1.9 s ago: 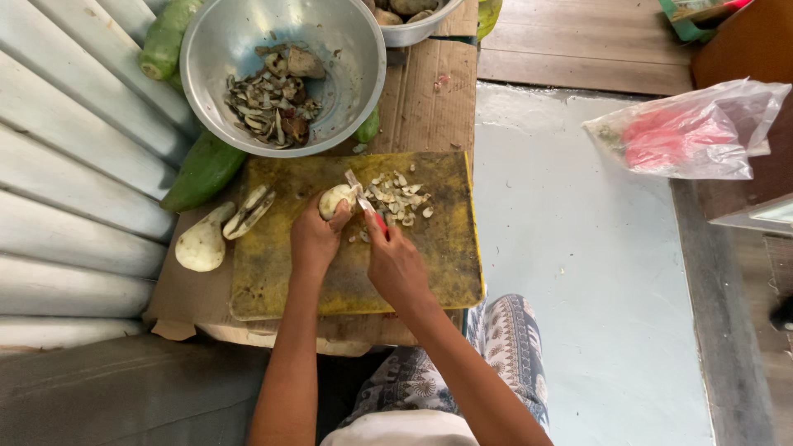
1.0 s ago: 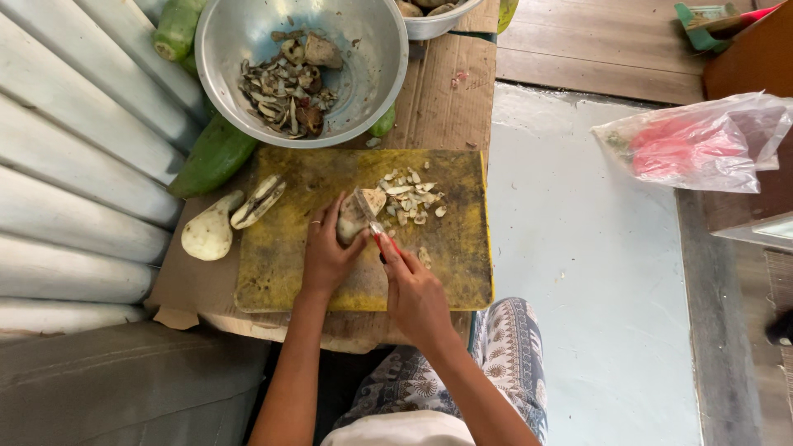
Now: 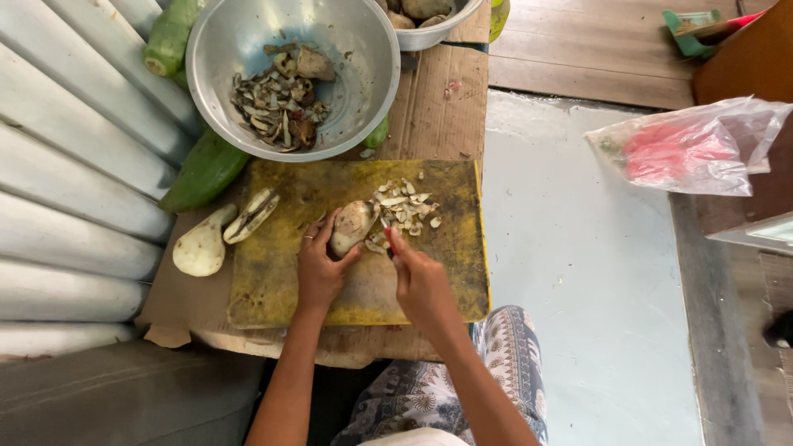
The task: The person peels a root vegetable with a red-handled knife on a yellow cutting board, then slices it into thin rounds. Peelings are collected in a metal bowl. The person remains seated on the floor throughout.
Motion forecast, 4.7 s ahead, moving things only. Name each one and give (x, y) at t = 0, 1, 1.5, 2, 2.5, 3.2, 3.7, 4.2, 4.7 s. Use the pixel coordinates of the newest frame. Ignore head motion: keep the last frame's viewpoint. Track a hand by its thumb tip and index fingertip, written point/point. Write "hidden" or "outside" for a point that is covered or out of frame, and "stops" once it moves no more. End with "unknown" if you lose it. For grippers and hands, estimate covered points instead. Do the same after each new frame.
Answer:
red-handled knife: (388, 234) (388, 217) (384, 244) (364, 238) (384, 244) (377, 224) (375, 233) (385, 227) (378, 219)
left hand: (365, 242)/(340, 209) (368, 241)/(333, 207) (351, 242)/(331, 205) (351, 234)/(330, 204) stops
right hand: (396, 258)/(391, 230) (396, 240)/(391, 209) (400, 278)/(392, 246) (379, 275)/(371, 240) (394, 266)/(389, 235) (386, 245)/(381, 220) (385, 260)/(380, 227) (396, 249)/(389, 223) (387, 236)/(380, 210)

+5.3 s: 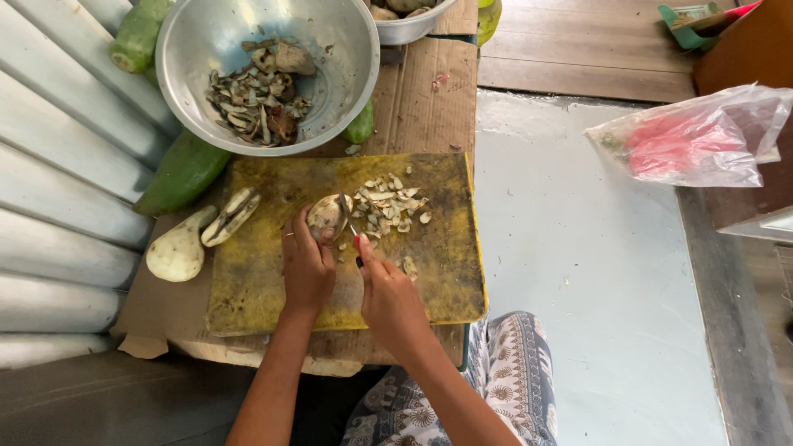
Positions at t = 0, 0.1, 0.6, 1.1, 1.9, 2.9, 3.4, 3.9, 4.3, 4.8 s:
pale oval root vegetable: (328, 217) (326, 218) (329, 219) (327, 218) (325, 218) (323, 216) (324, 216) (323, 217) (326, 227) (330, 234)
red-handled knife: (356, 238) (356, 227) (354, 251) (352, 212) (354, 222) (338, 240) (345, 243) (350, 219) (386, 249) (394, 254)
left hand: (327, 228)/(310, 206) (329, 227)/(311, 206) (330, 229)/(309, 209) (331, 228)/(310, 209) (321, 227)/(303, 214) (311, 224)/(303, 201) (312, 222)/(303, 199) (311, 222)/(303, 201) (300, 217)/(295, 209) (348, 259)/(313, 218)
right hand: (364, 269)/(360, 231) (367, 257)/(365, 229) (367, 285)/(361, 246) (360, 249)/(357, 211) (362, 256)/(362, 227) (352, 283)/(345, 240) (355, 277)/(352, 246) (356, 234)/(356, 208) (393, 268)/(390, 236) (404, 278)/(402, 245)

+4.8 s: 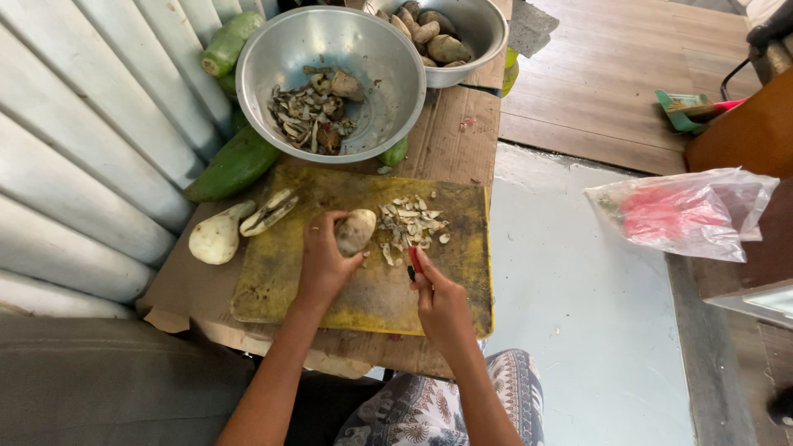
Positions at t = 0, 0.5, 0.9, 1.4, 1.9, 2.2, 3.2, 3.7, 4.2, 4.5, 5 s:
pale oval root vegetable: (356, 232) (355, 228) (363, 218) (367, 224) (353, 221) (348, 224) (350, 216) stops
red-handled knife: (413, 256) (386, 257) (376, 257) (403, 262) (393, 257) (384, 251) (376, 233) (379, 241) (387, 232) (377, 236) (375, 239)
left hand: (368, 256)/(343, 215) (368, 248)/(344, 218) (368, 242)/(349, 212) (384, 220)/(351, 201) (355, 224)/(339, 200) (359, 230)/(337, 209) (362, 223)/(344, 206) (363, 224)/(334, 214) (357, 224)/(332, 215) stops
right hand: (419, 279)/(420, 250) (395, 283)/(388, 253) (381, 294)/(381, 259) (405, 284)/(405, 251) (395, 282)/(396, 247) (388, 282)/(389, 247) (383, 264)/(384, 231) (385, 278)/(384, 245) (392, 254)/(391, 220) (382, 268)/(385, 233) (385, 278)/(382, 247)

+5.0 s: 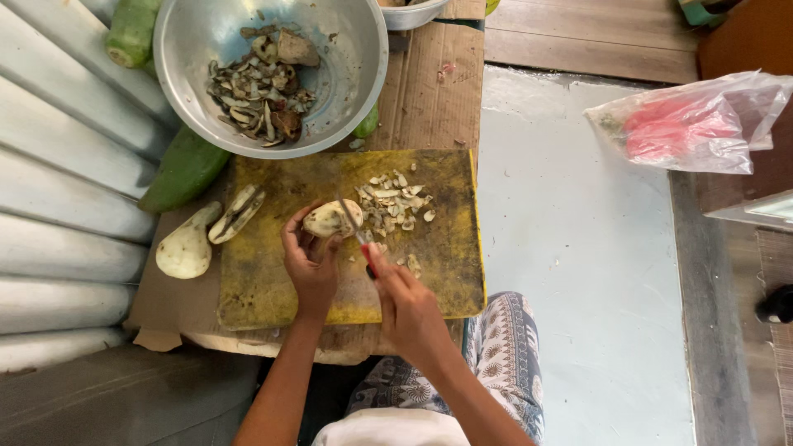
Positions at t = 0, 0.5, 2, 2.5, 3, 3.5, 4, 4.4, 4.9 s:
pale oval root vegetable: (332, 219) (332, 222) (331, 223) (328, 223) (329, 226) (327, 224) (328, 225) (327, 224) (313, 218)
red-handled knife: (363, 243) (357, 227) (360, 251) (357, 236) (368, 243) (353, 233) (364, 226) (358, 245) (362, 245)
left hand: (338, 234)/(312, 208) (341, 233)/(316, 209) (342, 232)/(313, 216) (338, 230)/(310, 220) (337, 233)/(308, 226) (335, 232)/(309, 226) (335, 233)/(309, 227) (332, 232)/(308, 228) (318, 229)/(291, 220)
right hand: (379, 284)/(371, 250) (370, 265)/(366, 225) (372, 287)/(369, 249) (367, 271)/(363, 230) (378, 274)/(373, 240) (363, 265)/(361, 229) (370, 257)/(368, 230) (367, 278)/(365, 242) (370, 276)/(366, 242)

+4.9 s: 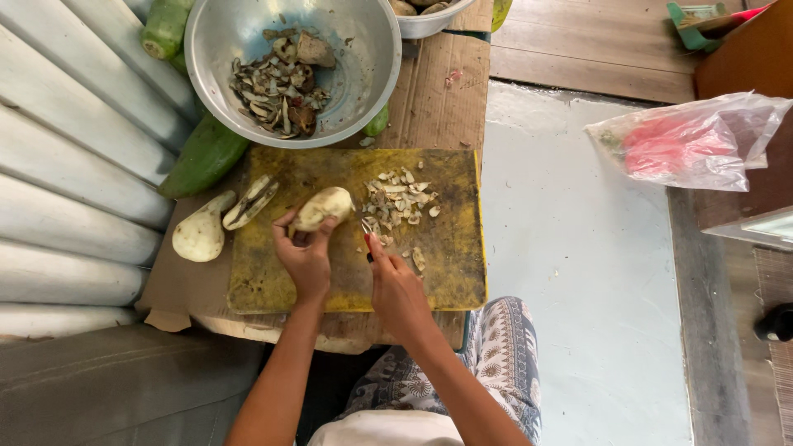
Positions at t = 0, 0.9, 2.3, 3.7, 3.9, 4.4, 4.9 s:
red-handled knife: (368, 235) (366, 223) (361, 240) (373, 223) (358, 242) (369, 207) (365, 233)
left hand: (327, 218)/(301, 210) (347, 225)/(325, 201) (338, 222)/(318, 204) (335, 218)/(315, 200) (336, 219)/(318, 199) (336, 219)/(315, 204) (347, 222)/(318, 208)
right hand: (374, 266)/(371, 233) (374, 251)/(369, 221) (375, 275)/(369, 237) (382, 244)/(375, 212) (374, 276)/(366, 242) (379, 241)/(374, 207) (379, 264)/(370, 232)

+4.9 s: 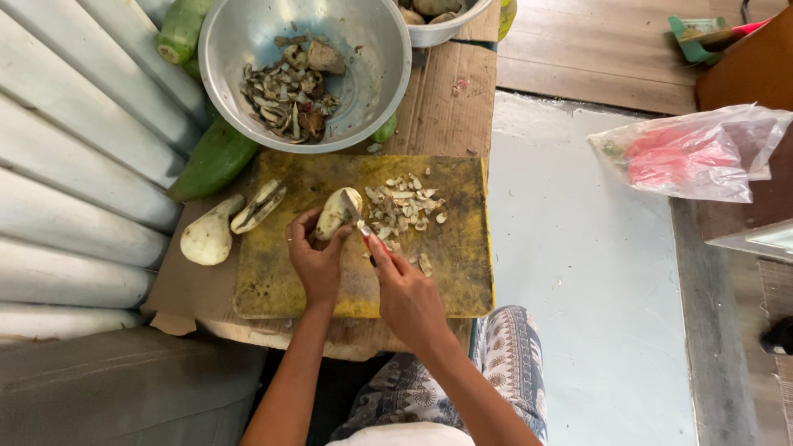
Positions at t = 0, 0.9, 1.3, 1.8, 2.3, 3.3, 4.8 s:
pale oval root vegetable: (338, 213) (338, 208) (335, 207) (334, 209) (338, 208) (319, 227) (296, 246)
red-handled knife: (368, 235) (375, 213) (358, 241) (369, 215) (369, 212) (437, 259) (373, 263)
large metal bowl of peelings: (305, 64) (305, 64) (305, 64) (305, 64) (305, 64) (305, 64) (323, 95)
left hand: (350, 224)/(321, 211) (344, 223)/(325, 205) (336, 218)/(319, 214) (332, 217)/(318, 224) (341, 222)/(325, 228) (333, 237)/(298, 215) (297, 176)/(304, 173)
right hand: (381, 266)/(373, 234) (383, 248)/(375, 213) (371, 280)/(362, 243) (378, 245)/(375, 212) (379, 246)/(371, 212) (454, 287)/(447, 265) (392, 166)/(387, 167)

